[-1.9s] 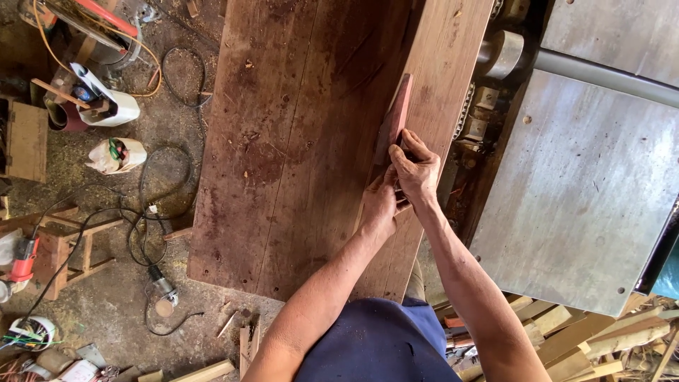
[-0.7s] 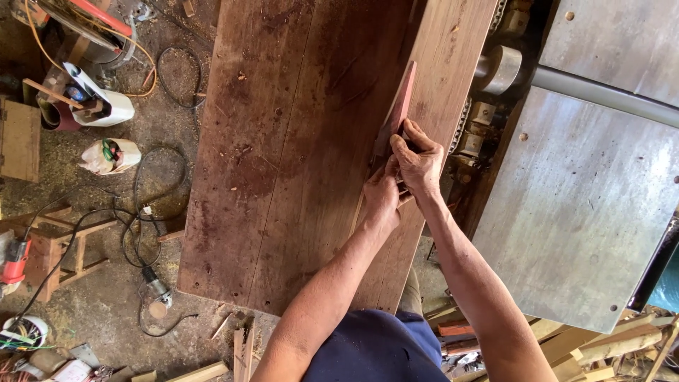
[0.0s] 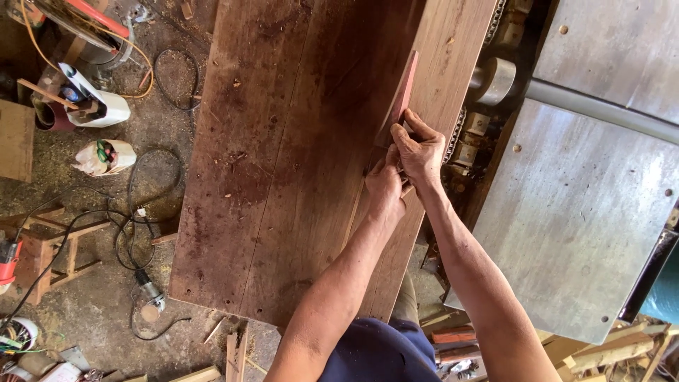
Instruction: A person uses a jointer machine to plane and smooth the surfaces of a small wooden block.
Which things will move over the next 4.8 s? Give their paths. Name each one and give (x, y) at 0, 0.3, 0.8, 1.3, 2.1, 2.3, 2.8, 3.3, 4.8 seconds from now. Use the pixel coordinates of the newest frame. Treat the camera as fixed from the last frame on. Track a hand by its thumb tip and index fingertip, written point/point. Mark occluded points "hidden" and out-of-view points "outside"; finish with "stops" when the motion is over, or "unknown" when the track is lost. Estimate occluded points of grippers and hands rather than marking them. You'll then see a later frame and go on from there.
tapered reddish wooden block: (399, 100) (400, 99) (384, 199) (388, 199) (381, 180) (379, 171) (378, 162) (381, 150) (392, 120)
left hand: (397, 142)/(401, 149) (401, 166)/(405, 172) (375, 261)/(360, 250) (374, 238)/(363, 229) (362, 229)/(366, 212) (365, 221)/(367, 205) (369, 205)/(382, 215) (374, 190)/(387, 200) (382, 158)/(394, 167)
right hand: (391, 126)/(407, 109) (392, 126)/(408, 108) (390, 247)/(392, 234) (382, 236)/(392, 221) (374, 219)/(386, 200) (375, 210)/(387, 191) (375, 197)/(387, 174) (379, 184)/(392, 160) (388, 151)/(400, 128)

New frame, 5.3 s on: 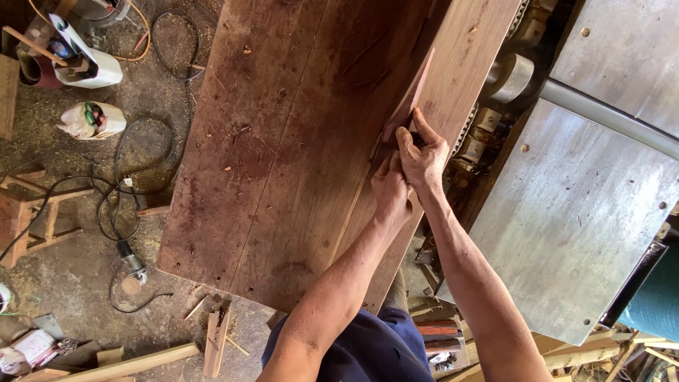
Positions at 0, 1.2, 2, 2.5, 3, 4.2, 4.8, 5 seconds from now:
tapered reddish wooden block: (410, 99) (380, 209) (382, 206) (384, 190) (388, 158) (399, 122) (403, 112) (406, 108)
left hand: (402, 147)/(407, 150) (355, 255)/(365, 233) (353, 245)/(351, 233) (358, 235)/(356, 224) (385, 201)/(385, 209) (384, 191)/(387, 195) (359, 240)/(363, 232) (360, 239)/(364, 232)
right hand: (402, 132)/(417, 112) (373, 252)/(389, 237) (377, 236)/(394, 218) (374, 228)/(392, 211) (385, 190)/(402, 169) (394, 153)/(411, 133) (398, 140)/(415, 121) (398, 138)/(415, 119)

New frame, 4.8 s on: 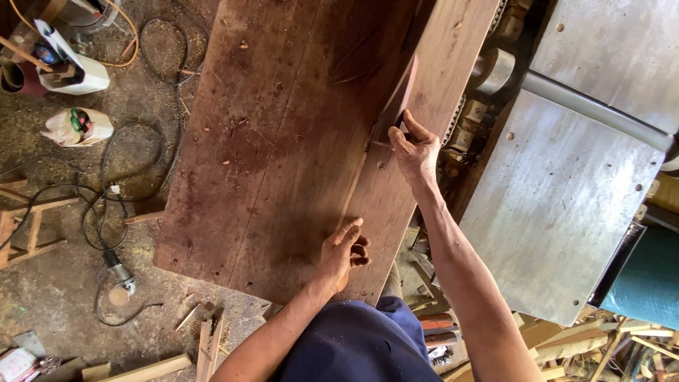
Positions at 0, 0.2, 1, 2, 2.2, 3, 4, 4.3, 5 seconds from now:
tapered reddish wooden block: (396, 103) (399, 99) (405, 82) (371, 210) (373, 209) (379, 177) (385, 133) (387, 126) (394, 108)
left hand: (358, 227)/(361, 221) (358, 227)/(361, 221) (355, 225)/(360, 220) (356, 249)/(357, 225) (351, 245)/(352, 220) (352, 217)/(360, 200) (376, 175)/(389, 188) (380, 170)/(392, 184) (388, 147)/(399, 161)
right hand: (392, 130)/(407, 111) (392, 128)/(408, 110) (399, 107)/(415, 91) (367, 243)/(378, 228) (362, 235)/(375, 220) (370, 203)/(384, 187) (384, 157)/(395, 140) (384, 150)/(395, 134) (388, 134)/(399, 118)

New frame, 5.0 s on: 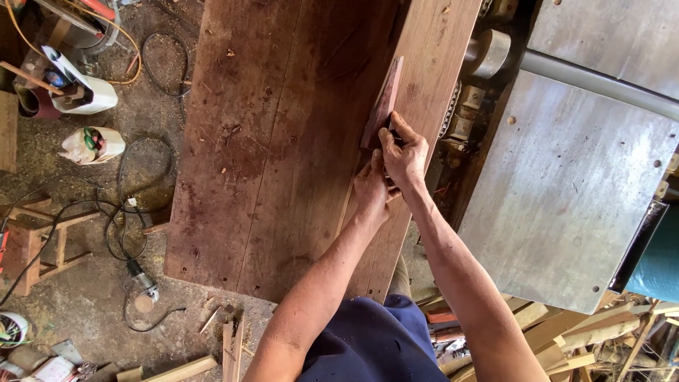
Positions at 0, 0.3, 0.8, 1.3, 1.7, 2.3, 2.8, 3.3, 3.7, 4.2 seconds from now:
tapered reddish wooden block: (383, 104) (386, 96) (391, 85) (391, 78) (395, 66) (394, 79) (394, 79) (384, 143) (369, 232) (364, 223)
left hand: (381, 144)/(395, 157) (383, 138)/(398, 149) (386, 125)/(402, 138) (387, 128)/(400, 136) (388, 116)/(403, 127) (337, 190)/(338, 187) (331, 253)/(334, 250) (330, 245)/(334, 239) (353, 248)/(337, 236) (331, 258)/(332, 242)
right hand: (382, 131)/(392, 113) (384, 123)/(395, 105) (389, 111)/(399, 94) (393, 104)/(404, 86) (394, 91)/(405, 72) (399, 179)/(405, 165) (431, 71)/(426, 55) (429, 101)/(408, 103) (404, 222)/(414, 205) (376, 259)/(375, 243)

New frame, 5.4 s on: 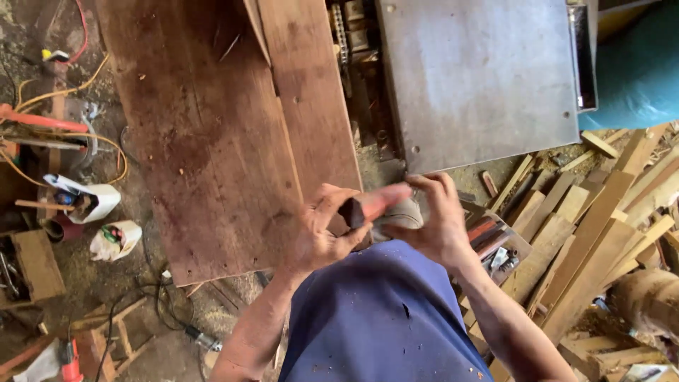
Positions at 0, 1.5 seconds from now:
tapered reddish wooden block: (373, 204) (664, 81)
left hand: (374, 222)/(359, 192) (584, 110)/(582, 105)
right hand: (386, 228)/(411, 177) outside

